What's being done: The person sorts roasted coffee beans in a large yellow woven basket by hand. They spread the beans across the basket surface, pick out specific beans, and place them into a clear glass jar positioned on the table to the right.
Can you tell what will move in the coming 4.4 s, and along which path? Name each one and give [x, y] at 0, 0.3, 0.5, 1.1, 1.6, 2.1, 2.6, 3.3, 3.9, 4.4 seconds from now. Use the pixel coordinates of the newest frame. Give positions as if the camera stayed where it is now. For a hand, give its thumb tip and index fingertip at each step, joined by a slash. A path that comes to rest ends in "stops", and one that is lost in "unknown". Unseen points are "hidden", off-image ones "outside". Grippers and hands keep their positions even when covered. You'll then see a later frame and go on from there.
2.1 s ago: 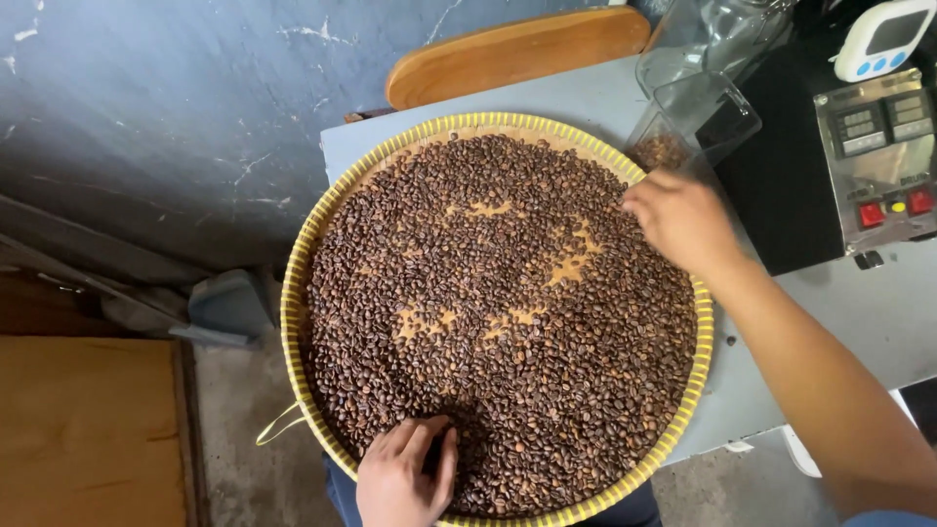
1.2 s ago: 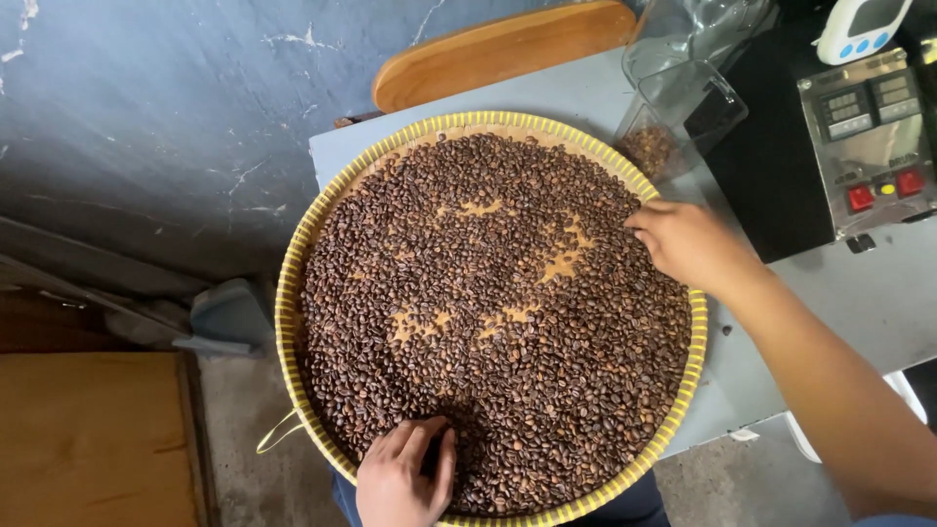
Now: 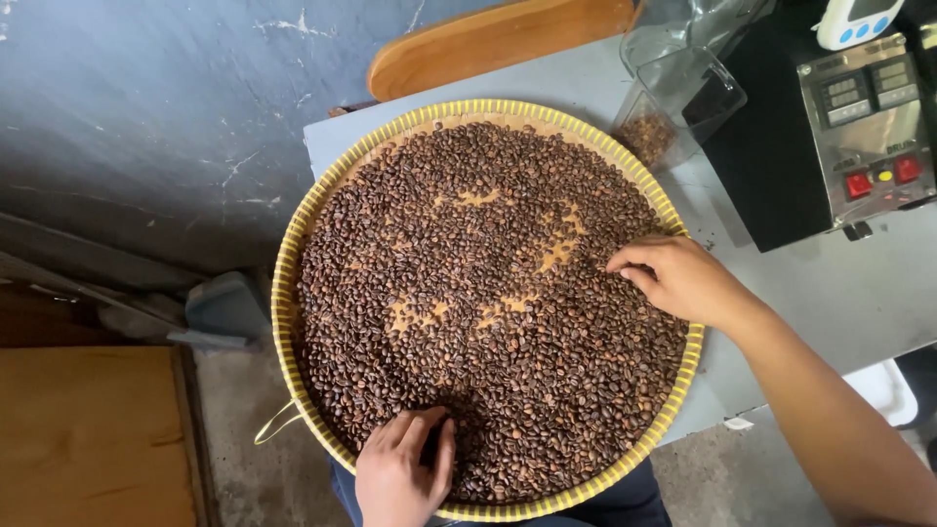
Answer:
right hand: [628, 271]/[608, 269] [614, 271]/[599, 269] [605, 269]/[597, 271] [673, 184]/[664, 184] [631, 231]/[633, 219] [571, 295]/[549, 266] [580, 326]/[573, 309] [589, 352]/[580, 330] [584, 363]/[580, 355] [584, 363]/[580, 354]

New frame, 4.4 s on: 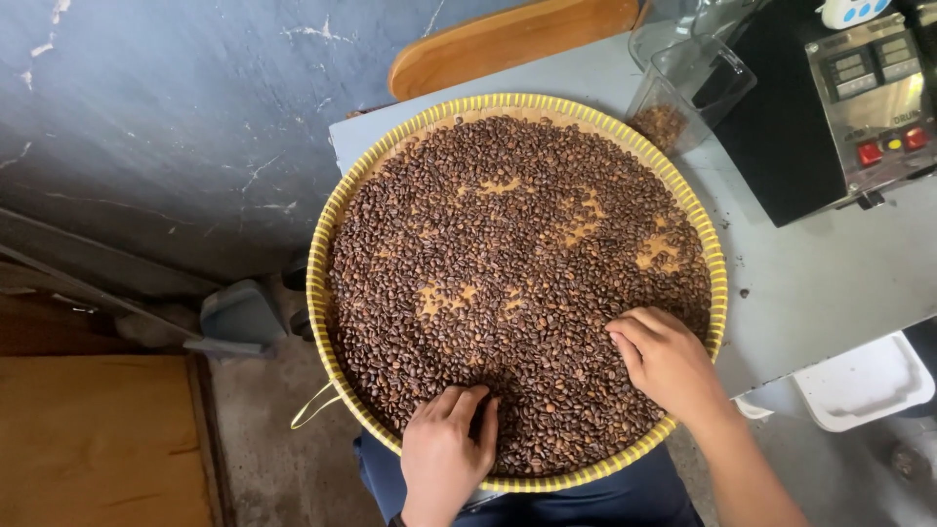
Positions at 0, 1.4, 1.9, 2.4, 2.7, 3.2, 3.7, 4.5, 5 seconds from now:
pile of roasted coffee beans: [518, 296] [518, 296] [518, 296] [518, 296] [524, 299] [501, 305] [502, 299] [507, 294] [511, 299]
left hand: [495, 401]/[487, 392] [495, 396]/[489, 388] [494, 394]/[488, 386] [491, 393]/[485, 384] [501, 384]/[433, 317] [507, 214]/[449, 158] [634, 275]/[598, 210] [542, 392]/[536, 333] [543, 396]/[534, 343]
right hand: [616, 337]/[610, 330] [629, 284]/[620, 271] [653, 258]/[643, 252] [701, 113]/[697, 99] [665, 276]/[659, 260] [659, 279]/[654, 267] [662, 277]/[658, 269] [735, 332]/[730, 322] [735, 333]/[730, 328]

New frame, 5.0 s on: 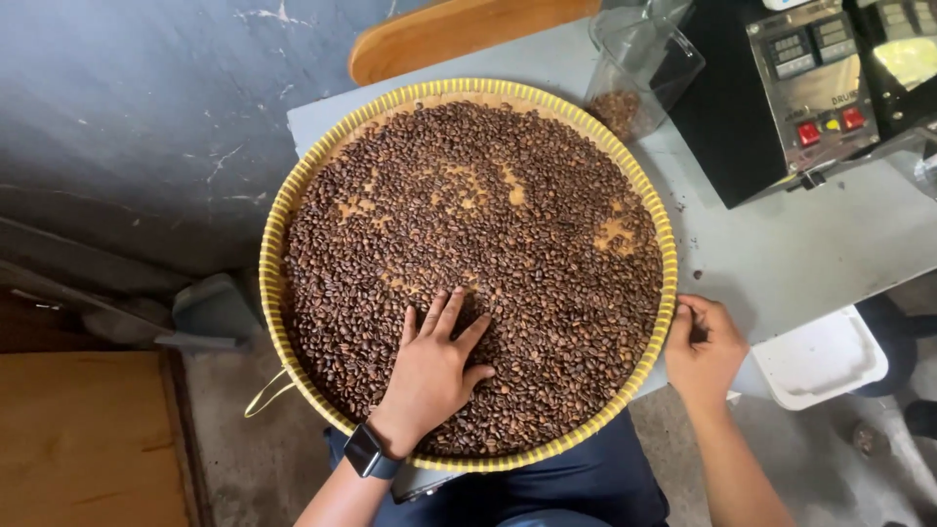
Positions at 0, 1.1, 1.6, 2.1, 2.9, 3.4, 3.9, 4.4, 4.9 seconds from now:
left hand: [496, 372]/[488, 321] [499, 370]/[492, 318] [497, 370]/[496, 305] [458, 215]/[409, 161] [576, 327]/[577, 248] [443, 193]/[401, 132] [619, 230]/[597, 158] [537, 357]/[543, 268] [454, 235]/[418, 171]

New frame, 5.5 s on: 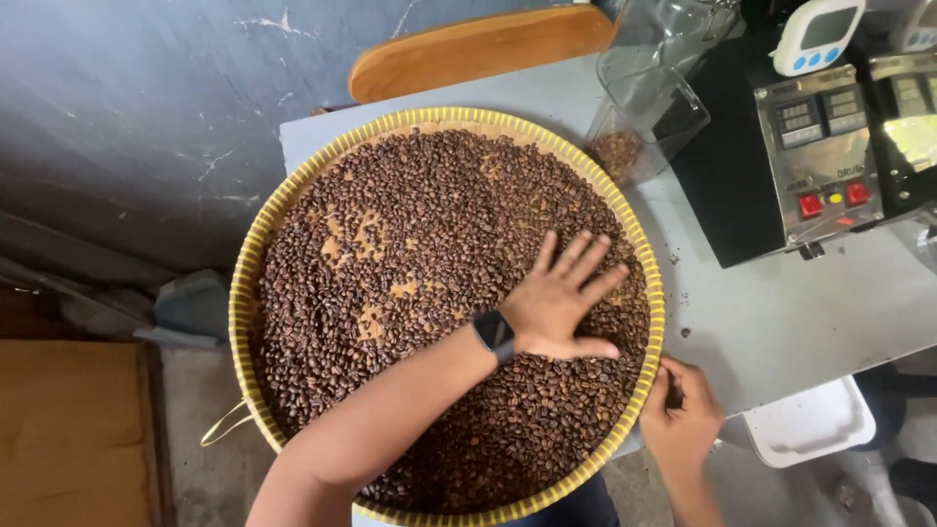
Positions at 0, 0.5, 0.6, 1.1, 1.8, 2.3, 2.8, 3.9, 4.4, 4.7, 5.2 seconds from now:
left hand: [620, 350]/[626, 264] [535, 334]/[530, 253] [508, 317]/[500, 235] [515, 274]/[521, 261] [539, 271]/[538, 264] [556, 283]/[555, 293] [553, 307]/[558, 304] [435, 326]/[434, 306] [424, 319]/[419, 296] [437, 313]/[385, 265] [428, 322]/[420, 274]
right hand: [663, 371]/[660, 363] [662, 371]/[658, 364] [661, 371]/[658, 364] [665, 371]/[661, 361] [661, 371]/[656, 363] [662, 363]/[667, 348] [560, 316]/[553, 309] [583, 239]/[582, 232] [582, 239]/[579, 233] [538, 275]/[530, 258] [553, 328]/[572, 309]

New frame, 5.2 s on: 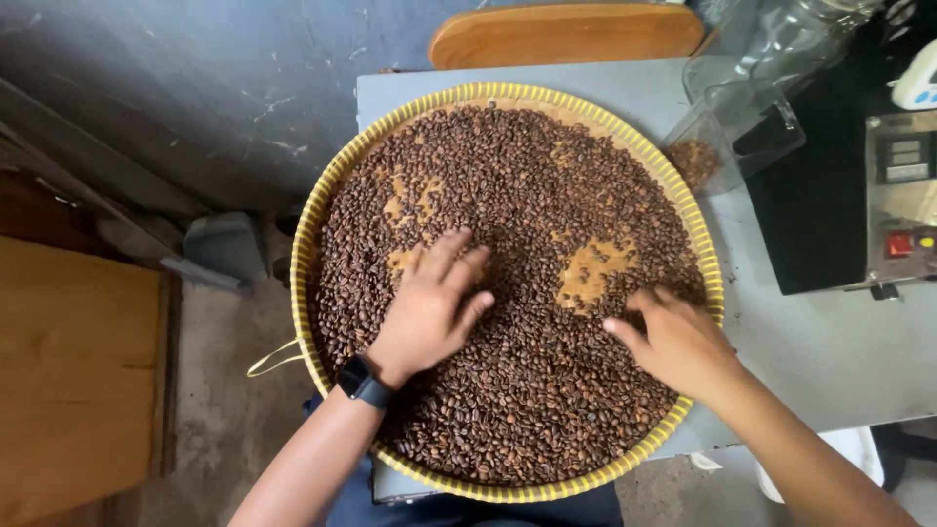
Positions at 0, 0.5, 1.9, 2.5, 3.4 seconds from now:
left hand: [492, 299]/[489, 250] [461, 275]/[447, 231] [448, 242]/[383, 206] [614, 231]/[579, 157] [495, 301]/[479, 216]
right hand: [611, 326]/[628, 311] [518, 310]/[487, 275] [567, 284]/[555, 245] [616, 230]/[623, 205] [601, 241]/[604, 216]

